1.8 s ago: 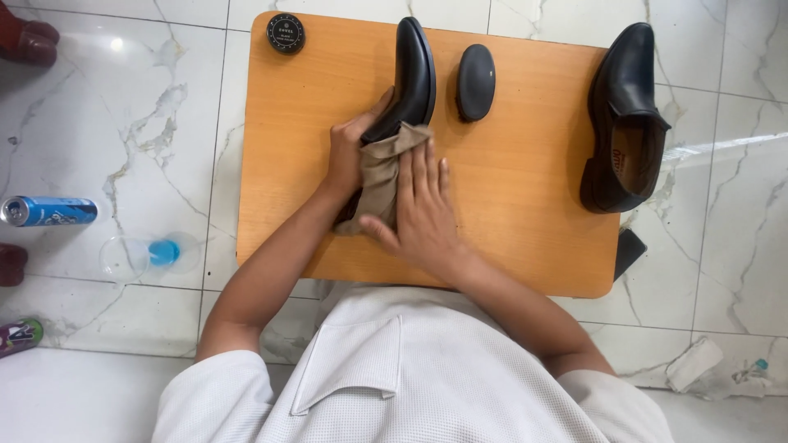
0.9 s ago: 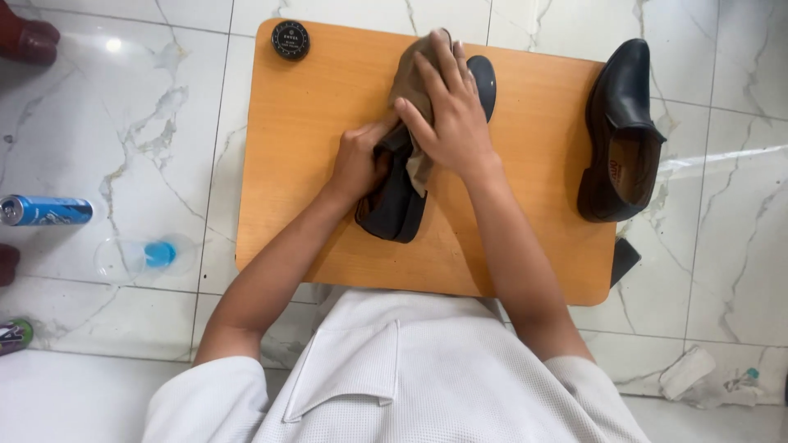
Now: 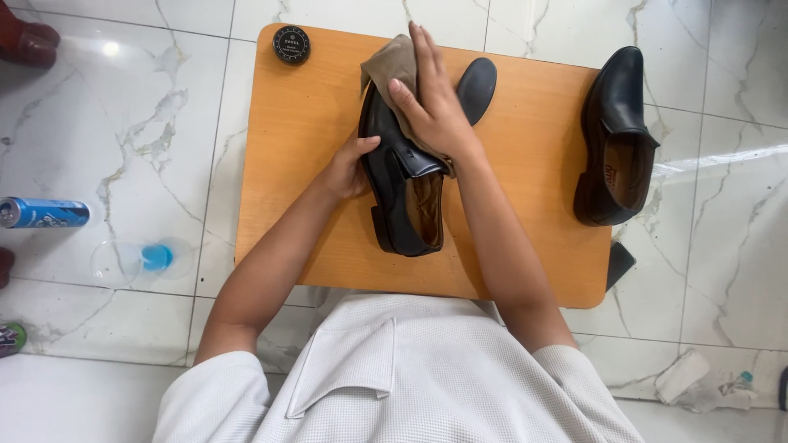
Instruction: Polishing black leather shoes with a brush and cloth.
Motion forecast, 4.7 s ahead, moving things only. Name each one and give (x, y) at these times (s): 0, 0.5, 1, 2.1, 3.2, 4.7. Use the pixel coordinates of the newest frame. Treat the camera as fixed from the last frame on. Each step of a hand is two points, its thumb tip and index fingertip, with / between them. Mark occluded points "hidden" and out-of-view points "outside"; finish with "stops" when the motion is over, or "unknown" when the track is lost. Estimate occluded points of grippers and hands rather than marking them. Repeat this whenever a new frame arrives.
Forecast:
black leather loafer: (396, 162) (385, 186) (381, 195) (382, 117) (381, 111) (368, 142)
tan polishing cloth: (396, 76) (402, 114) (430, 97) (385, 144) (333, 181) (375, 66)
left hand: (380, 138)/(402, 118) (385, 156)/(403, 125) (387, 140)/(400, 138) (342, 58)/(388, 45) (352, 46)/(391, 32) (364, 67)/(380, 51)
right hand: (391, 82)/(416, 23) (372, 105)/(380, 86) (355, 129)/(358, 122) (318, 242)/(324, 165) (335, 204)/(313, 167) (366, 66)/(369, 26)

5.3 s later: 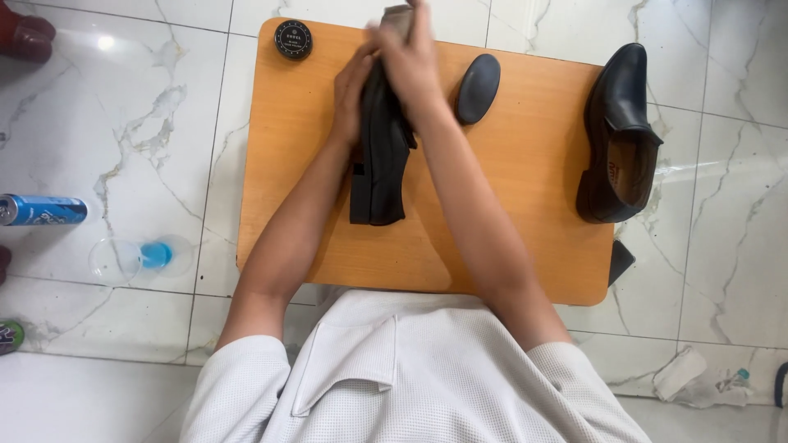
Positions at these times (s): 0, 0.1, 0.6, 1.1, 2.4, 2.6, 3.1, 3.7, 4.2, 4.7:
black leather loafer: (383, 127) (374, 129) (372, 132) (358, 122) (365, 126) (374, 129) (374, 125) (375, 135) (357, 119) (354, 114)
tan polishing cloth: (394, 25) (380, 34) (356, 44) (360, 61) (369, 43) (387, 46) (372, 48) (406, 37) (413, 72) (396, 66)
left hand: (368, 59)/(385, 33) (351, 54)/(371, 29) (304, 78)/outside (288, 67)/(338, 9) (335, 67)/(375, 50) (346, 68)/(392, 59) (341, 65)/(385, 43) (358, 79)/(395, 73) (344, 76)/(389, 74) (306, 65)/(381, 63)
right hand: (375, 27)/(399, 9) (349, 54)/(407, 4) (325, 63)/outside (391, 47)/(386, 14) (355, 58)/(399, 7) (383, 45)/(416, 3) (386, 48)/(398, 7) (421, 29)/(404, 37) (404, 58)/(414, 57) (394, 85)/(384, 48)

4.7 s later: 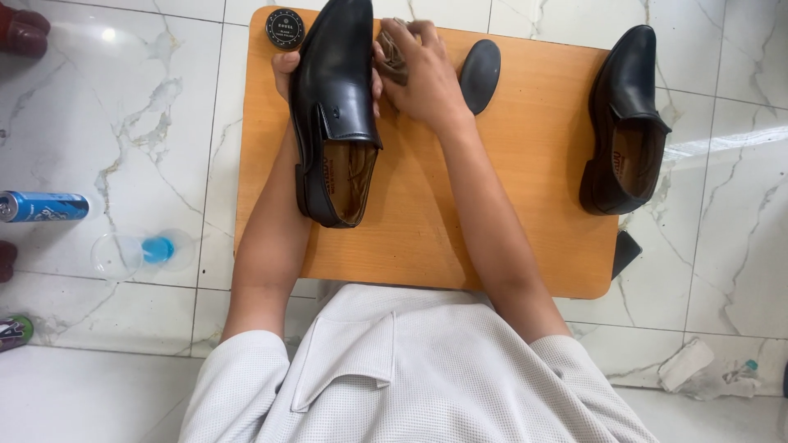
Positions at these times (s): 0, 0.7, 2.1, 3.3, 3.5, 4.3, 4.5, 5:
black leather loafer: (336, 108) (349, 106) (263, 146) stops
tan polishing cloth: (393, 54) (554, 70) stops
black oval shoe brush: (480, 75) (480, 75) (478, 80) (484, 81) (489, 75) (516, 70) (498, 75) (468, 70)
black leather loafer: (624, 122) (624, 122) (624, 122) (624, 122) (630, 120) (429, 138) stops
left hand: (298, 55)/(376, 51) (319, 50)/(388, 44) (298, 102)/(259, 58) (599, 211)/(626, 170) (593, 207)/(608, 195) (416, 247)/(423, 218) (417, 123)/(394, 128) (427, 46)/(434, 42)
right hand: (392, 74)/(381, 35) (561, 9)/(575, 24) (485, 72)/(487, 36) (493, 70)/(491, 39) (498, 69)/(495, 34) (535, 55)/(507, 46) (506, 68)/(499, 43) (480, 79)/(484, 43)

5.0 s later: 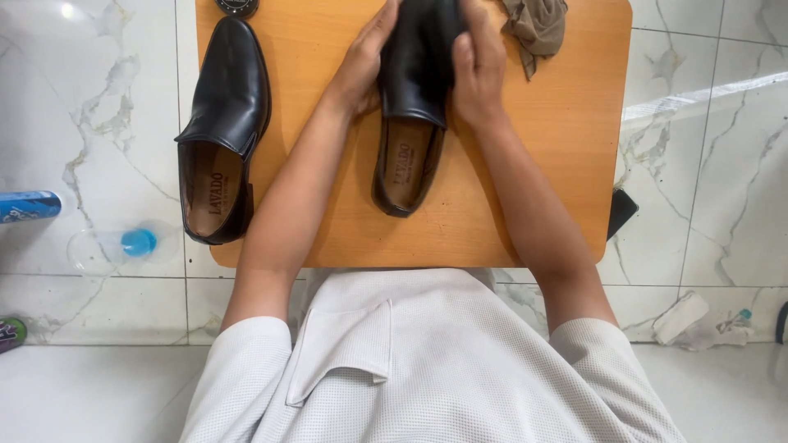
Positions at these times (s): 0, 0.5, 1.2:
left hand: (397, 3)/outside (396, 5)/outside (396, 4)/(422, 5)
right hand: (458, 39)/outside (436, 55)/(444, 27) (449, 43)/(455, 5)

